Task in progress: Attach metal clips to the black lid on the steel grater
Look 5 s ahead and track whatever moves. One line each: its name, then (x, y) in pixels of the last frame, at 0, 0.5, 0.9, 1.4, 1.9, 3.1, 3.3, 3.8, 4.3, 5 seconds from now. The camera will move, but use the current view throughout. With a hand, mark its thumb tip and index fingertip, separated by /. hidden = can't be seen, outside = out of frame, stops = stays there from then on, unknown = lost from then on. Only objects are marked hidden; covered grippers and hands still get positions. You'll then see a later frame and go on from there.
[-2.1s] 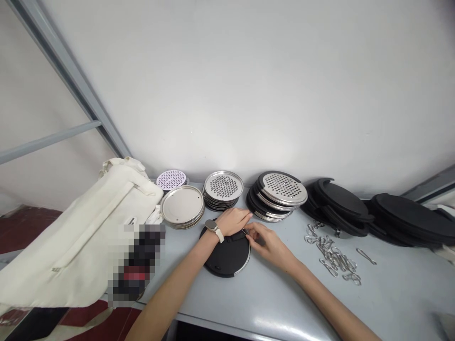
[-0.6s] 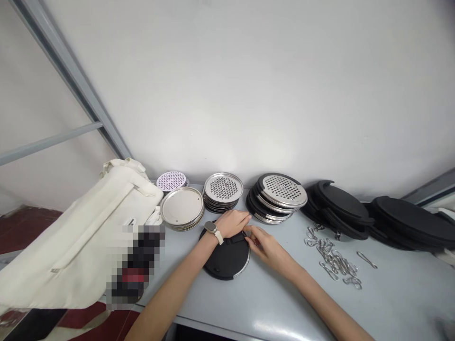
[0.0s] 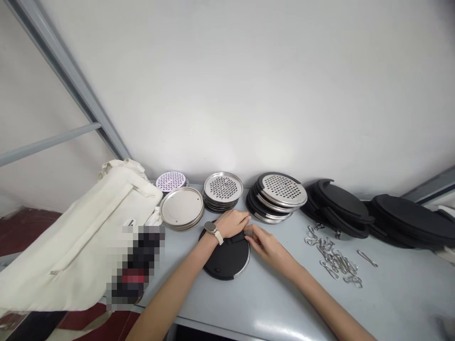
left hand: (250, 218)/(246, 224) (248, 217)/(246, 223) (249, 218)/(245, 223) (249, 218)/(245, 223) (250, 218)/(245, 224) (245, 227)/(247, 227) stops
right hand: (249, 237)/(244, 235) (249, 235)/(240, 234) (249, 236)/(241, 232) (249, 236)/(241, 233) (249, 236)/(249, 242) (249, 237)/(252, 244) (250, 238)/(252, 244) (251, 239)/(253, 245) (249, 246)/(256, 252) (245, 240)/(256, 250)

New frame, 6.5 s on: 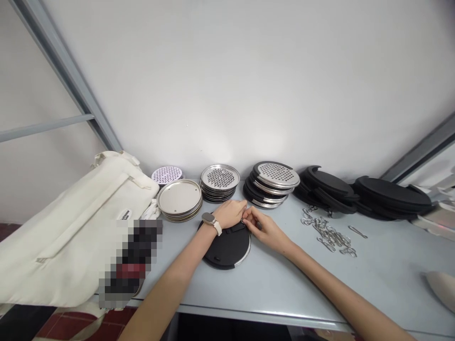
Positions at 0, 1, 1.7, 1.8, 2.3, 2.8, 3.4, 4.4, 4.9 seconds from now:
left hand: (244, 209)/(244, 213) (244, 207)/(248, 202) (245, 207)/(248, 204) (244, 207)/(248, 204) (244, 208)/(248, 205) (244, 209)/(248, 207) (244, 209)/(248, 209) (244, 210)/(247, 212) (244, 211)/(246, 213)
right hand: (245, 221)/(245, 222) (246, 223)/(246, 224) (247, 230)/(248, 225) stops

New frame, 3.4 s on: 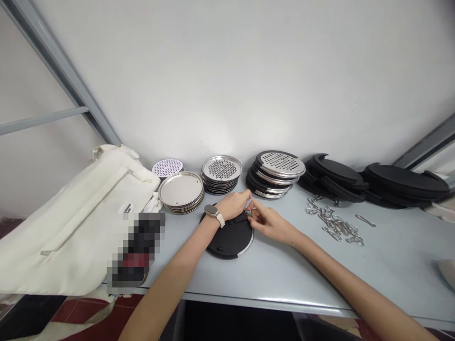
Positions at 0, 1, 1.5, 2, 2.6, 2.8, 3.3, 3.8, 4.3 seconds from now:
right hand: (250, 220)/(250, 217) (249, 221)/(249, 215) (249, 219)/(246, 214) (249, 219)/(248, 215) (248, 219)/(248, 216) (248, 218)/(249, 217) (248, 217)/(253, 218) (248, 213)/(248, 216) (249, 211)/(249, 213)

